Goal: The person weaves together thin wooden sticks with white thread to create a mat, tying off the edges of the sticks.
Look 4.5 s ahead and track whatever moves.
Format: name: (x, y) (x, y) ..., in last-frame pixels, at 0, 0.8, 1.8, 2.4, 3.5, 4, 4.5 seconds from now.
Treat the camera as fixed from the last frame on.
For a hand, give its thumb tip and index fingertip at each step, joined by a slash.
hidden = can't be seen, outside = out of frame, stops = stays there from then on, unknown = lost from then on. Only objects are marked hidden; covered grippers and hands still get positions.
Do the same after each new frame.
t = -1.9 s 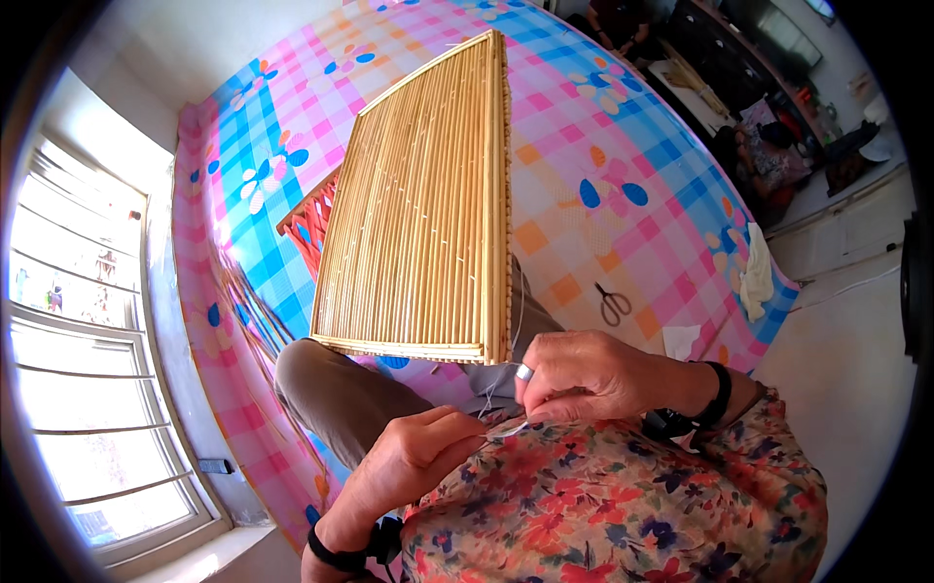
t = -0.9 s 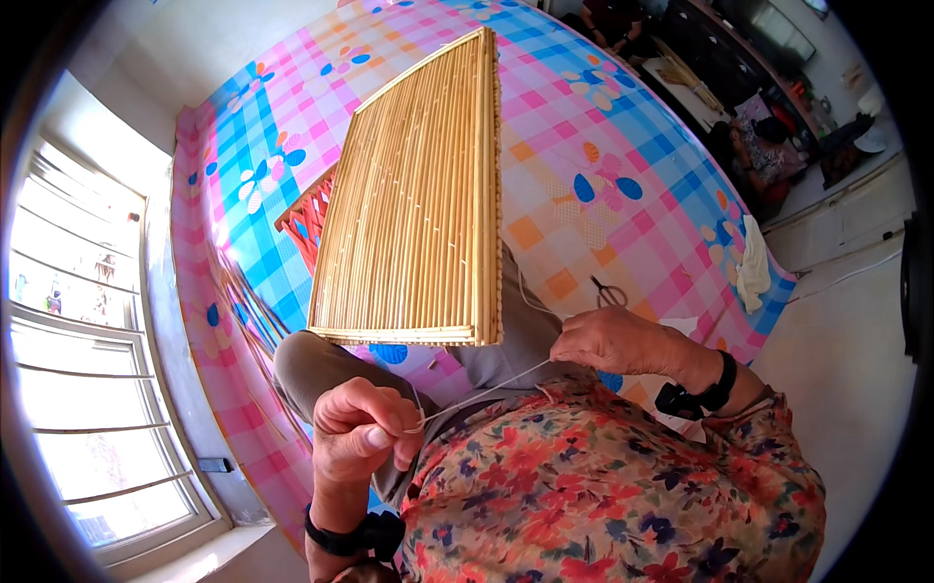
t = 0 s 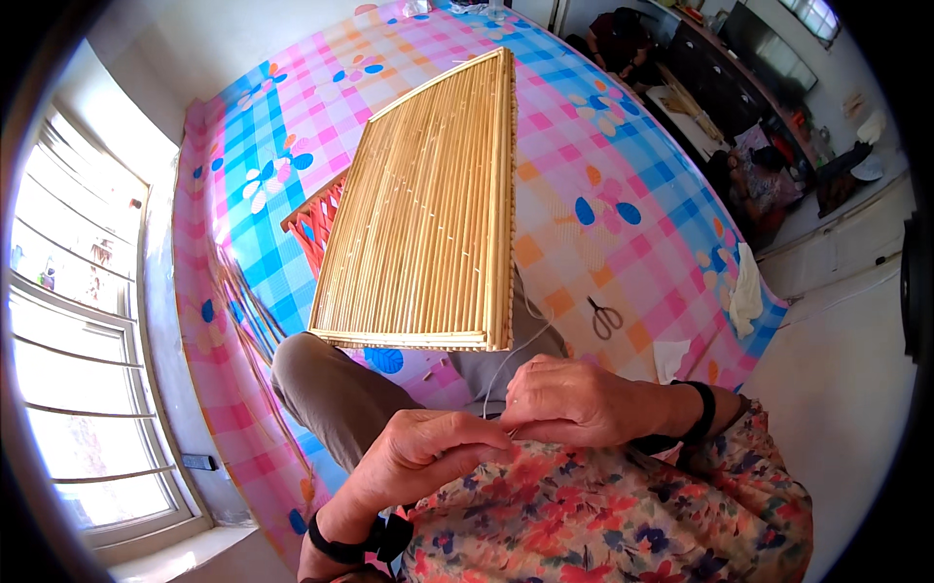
woven wooden stick mat: (425, 213) (425, 213) (429, 215) (428, 218) (420, 220) (380, 188) (318, 171)
white thread with needle: (493, 385) (534, 426) (521, 372) (517, 372) (508, 354) (464, 339) (309, 272)
left hand: (488, 450)/(499, 440) (482, 451)/(502, 434) (465, 383)/(480, 355) (468, 385)/(485, 354) (476, 385)/(487, 357) (400, 342)/(377, 312) (262, 330)/(220, 303)
right hand: (522, 443)/(505, 421) (581, 415)/(578, 401) (519, 320)/(527, 314) (513, 315)/(520, 310) (498, 315)/(505, 306) (408, 300)/(389, 280) (332, 283)/(332, 275)

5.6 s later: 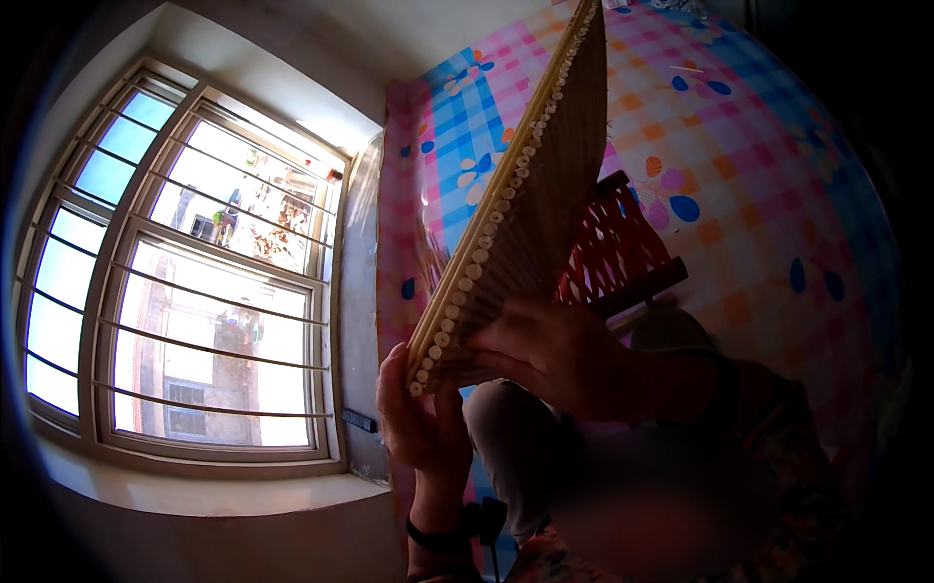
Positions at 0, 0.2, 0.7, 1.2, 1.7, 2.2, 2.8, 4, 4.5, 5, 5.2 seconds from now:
woven wooden stick mat: (518, 211) (516, 210) (516, 208) (514, 210) (525, 202) (527, 203) hidden (526, 207) (533, 209) (550, 215) (557, 217)
white thread with needle: hidden hidden hidden (474, 342) (495, 315) hidden hidden hidden hidden hidden hidden
left hand: (445, 375)/(391, 351) (441, 374)/(387, 353) (446, 381)/(388, 350) (445, 379)/(388, 350) (452, 373)/(401, 347) (461, 371)/(411, 348) unknown
right hand: (483, 368)/(474, 343) (485, 368)/(477, 345) (502, 347)/(493, 326) (499, 340)/(493, 341) (511, 293)/(508, 284) (503, 365)/(498, 344) (491, 371)/(493, 352) (504, 370)/(493, 345) (503, 375)/(505, 358) (508, 382)/(510, 361) (518, 379)/(520, 362)

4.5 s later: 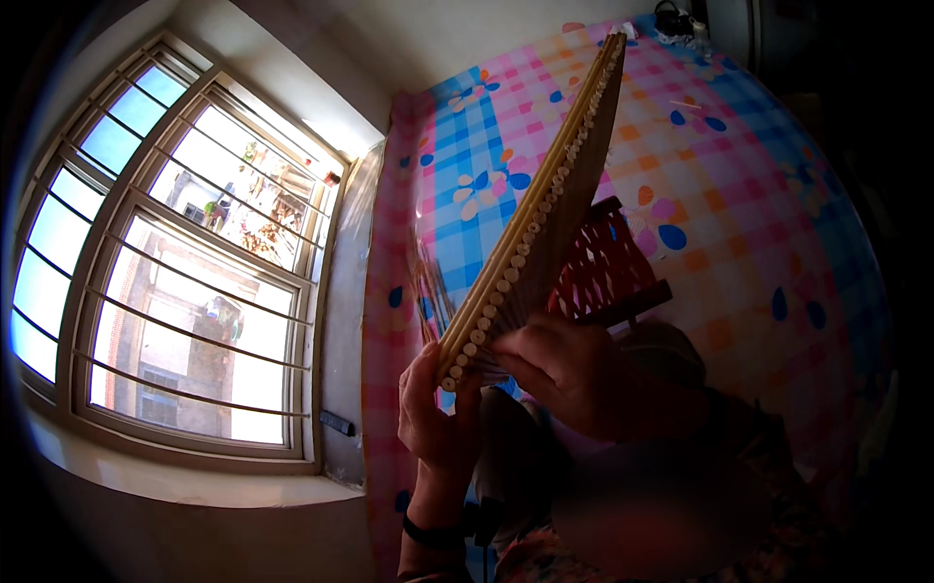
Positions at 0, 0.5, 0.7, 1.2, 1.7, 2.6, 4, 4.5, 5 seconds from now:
woven wooden stick mat: (539, 217) (555, 223) (562, 224) (555, 225) (561, 232) (555, 228) (557, 237) (560, 232) (543, 235)
left hand: (472, 371)/(425, 346) (489, 375)/(444, 350) (501, 376)/(457, 352) (502, 372)/(449, 348) (503, 374)/(449, 355) (495, 372)/(441, 351) (503, 373)/(447, 359) (496, 374)/(454, 354) (494, 378)/(452, 355)
right hand: (502, 367)/(505, 351) (506, 375)/(509, 356) (515, 373)/(518, 358) (521, 378)/(518, 354) (539, 392)/(524, 358) (540, 367)/(515, 345) (565, 372)/(541, 345) (563, 364)/(535, 343) (553, 362)/(527, 342)

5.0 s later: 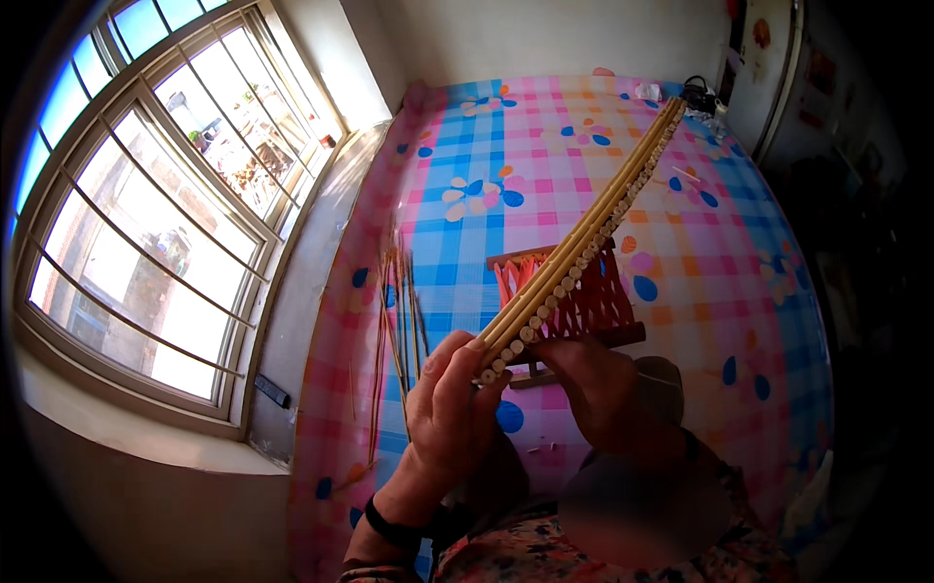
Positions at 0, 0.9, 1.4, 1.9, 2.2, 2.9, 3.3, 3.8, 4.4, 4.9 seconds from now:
woven wooden stick mat: (590, 245) (590, 257) (586, 264) (581, 271) (594, 284) (597, 291) (610, 294) (602, 254) (594, 260) (588, 289)
white thread with needle: hidden hidden hidden hidden hidden (544, 372) (551, 369) (521, 355) (478, 336) (574, 432)
left hand: (499, 372)/(476, 339) (509, 388)/(487, 357) (506, 398)/(489, 367) (527, 405)/(514, 376) (542, 412)/(538, 386) (543, 417)/(531, 381) (554, 414)/(544, 385) (505, 377)/(490, 349) (508, 380)/(495, 351) (530, 399)/(524, 376)
right hand: (555, 368)/(541, 343) (550, 380)/(538, 354) (551, 383)/(537, 365) (560, 387)/(563, 373) (585, 390)/(573, 386) (586, 376)/(575, 374) (589, 389)/(591, 382) (532, 385)/(540, 363) (534, 375)/(534, 362) (590, 374)/(595, 354)

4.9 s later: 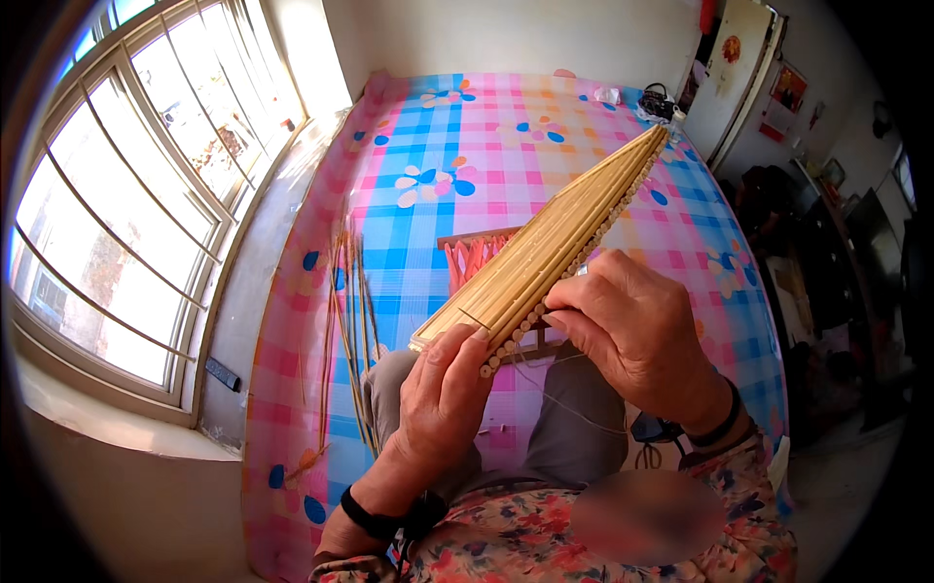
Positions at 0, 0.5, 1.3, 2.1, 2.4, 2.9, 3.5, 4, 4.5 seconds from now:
woven wooden stick mat: (547, 251) (552, 267) (506, 312) (495, 303) (479, 306) (489, 297) (485, 300) (480, 295) (485, 290)
white thread with needle: (537, 385) (537, 349) (535, 289) (475, 322) (453, 334) (493, 376) (495, 387) (477, 384) (456, 405)
left hand: (489, 362)/(484, 333) (511, 388)/(513, 363) (480, 414)/(485, 392) (480, 421)/(468, 388) (480, 420)/(470, 392) (487, 410)/(475, 391) (482, 407)/(470, 390) (488, 407)/(479, 393) (502, 400)/(494, 393)
right hand: (551, 327)/(556, 305) (505, 366)/(518, 352) (535, 16)/(525, 51) (496, 393)/(501, 384) (448, 240)/(453, 262) (504, 376)/(488, 372) (499, 393)/(489, 383) (479, 367)/(490, 377) (461, 361)/(472, 369)

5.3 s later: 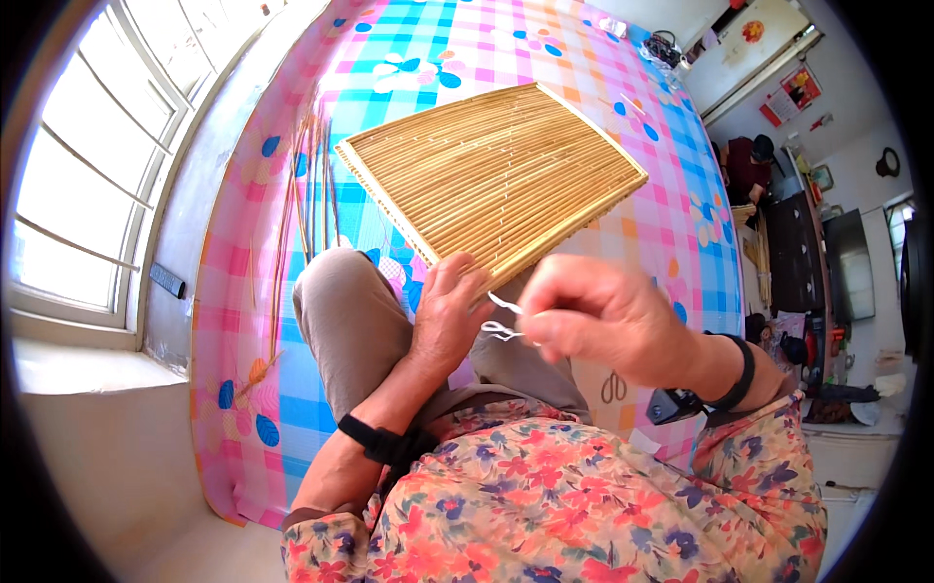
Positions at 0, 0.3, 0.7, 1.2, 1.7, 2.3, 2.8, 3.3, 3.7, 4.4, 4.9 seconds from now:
white thread with needle: (501, 318) (618, 275) (504, 291) (491, 303) (501, 299) (493, 299) (514, 292) (489, 296) (512, 291) (511, 291) (498, 289)
left hand: (483, 305)/(486, 276) (466, 319)/(468, 289) (461, 315)/(461, 290) (462, 321)/(467, 303) (463, 315)/(469, 300) (461, 314)/(466, 300) (464, 316)/(471, 301) (469, 313)/(479, 295) (483, 312)/(484, 292) (484, 307)/(485, 292) (488, 304)/(488, 287)
right hand: (531, 327)/(534, 333) (692, 247)/(686, 249) (527, 317)/(518, 307) (509, 319)/(502, 299) (510, 325)/(496, 301) (503, 320)/(495, 303) (499, 317)/(495, 303) (498, 302)/(494, 301) (524, 313)/(523, 301) (527, 315)/(523, 304) (506, 289)/(514, 280)

